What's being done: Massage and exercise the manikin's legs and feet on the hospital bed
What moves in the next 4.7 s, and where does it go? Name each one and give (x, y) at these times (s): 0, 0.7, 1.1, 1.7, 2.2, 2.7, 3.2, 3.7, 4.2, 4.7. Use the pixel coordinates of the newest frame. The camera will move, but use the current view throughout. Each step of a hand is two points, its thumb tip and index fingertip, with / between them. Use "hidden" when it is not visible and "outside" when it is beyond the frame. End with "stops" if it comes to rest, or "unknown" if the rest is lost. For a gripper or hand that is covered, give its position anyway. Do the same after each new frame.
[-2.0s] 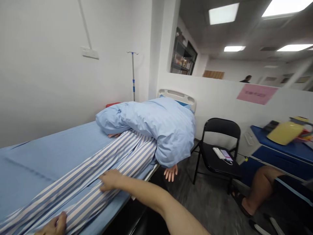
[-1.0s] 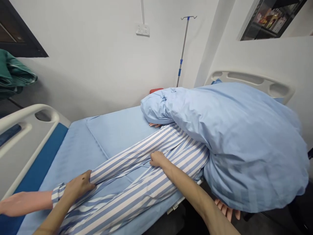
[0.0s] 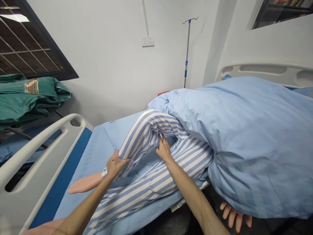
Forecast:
manikin's right leg in striped pajamas: (142, 127) (138, 136) (129, 148) (140, 133) (144, 127) (131, 148) (130, 148) (143, 124) (142, 126) (127, 150)
left hand: (127, 157)/(119, 151) (109, 168)/(104, 160) (89, 170)/(89, 160) (117, 164)/(110, 155) (131, 159)/(124, 151) (94, 174)/(94, 163) (95, 175)/(94, 165) (129, 155)/(122, 148) (128, 157)/(123, 151) (94, 175)/(93, 167)
right hand: (158, 148)/(159, 134) (158, 148)/(160, 137) (158, 151)/(159, 145) (158, 146)/(160, 136) (159, 146)/(160, 134) (159, 150)/(160, 144) (158, 150)/(159, 143) (157, 149)/(157, 136) (158, 150)/(159, 138) (158, 152)/(157, 143)

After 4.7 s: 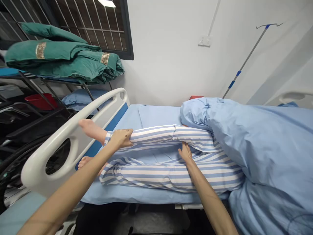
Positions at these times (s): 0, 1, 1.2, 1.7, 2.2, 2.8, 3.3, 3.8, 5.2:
manikin's right leg in striped pajamas: (164, 134) (153, 147) stops
manikin's left leg in striped pajamas: (164, 176) (159, 176) (157, 175) (157, 176) (175, 167) (175, 163) (159, 170) (162, 177) (168, 171)
left hand: (131, 142)/(131, 135) (131, 178)/(136, 165) (126, 181)/(132, 169) (120, 179)/(129, 164) (143, 171)/(144, 157) (149, 173)/(147, 159) (120, 167)/(126, 152) (119, 175)/(124, 162) (124, 169)/(129, 154)
right hand: (180, 149)/(182, 140) (181, 153)/(180, 151) (182, 162)/(180, 162) (191, 192)/(191, 192) (216, 190)/(206, 181) (222, 187)/(212, 178) (202, 187)/(197, 183) (199, 191)/(194, 187) (209, 186)/(203, 182)

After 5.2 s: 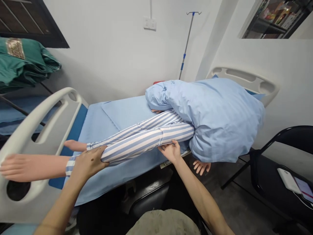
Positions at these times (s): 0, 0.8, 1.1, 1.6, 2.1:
manikin's left leg in striped pajamas: (142, 142) (145, 137) (154, 129) (156, 129) (139, 145)
left hand: (105, 157)/(105, 146) (111, 156)/(111, 144) (129, 149)/(126, 137) (133, 152)/(131, 141) (105, 161)/(110, 147)
right hand: (171, 140)/(167, 139) (179, 138)/(174, 136) (186, 129)/(178, 127) (182, 131)/(177, 131) (168, 143)/(165, 143)

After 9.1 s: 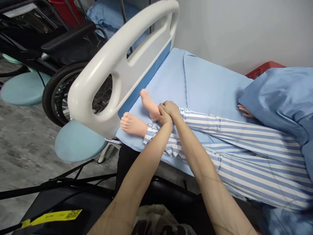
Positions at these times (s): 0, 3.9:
manikin's left leg in striped pajamas: (223, 166) (208, 161)
left hand: (158, 107)/(157, 117) (151, 126)/(153, 132)

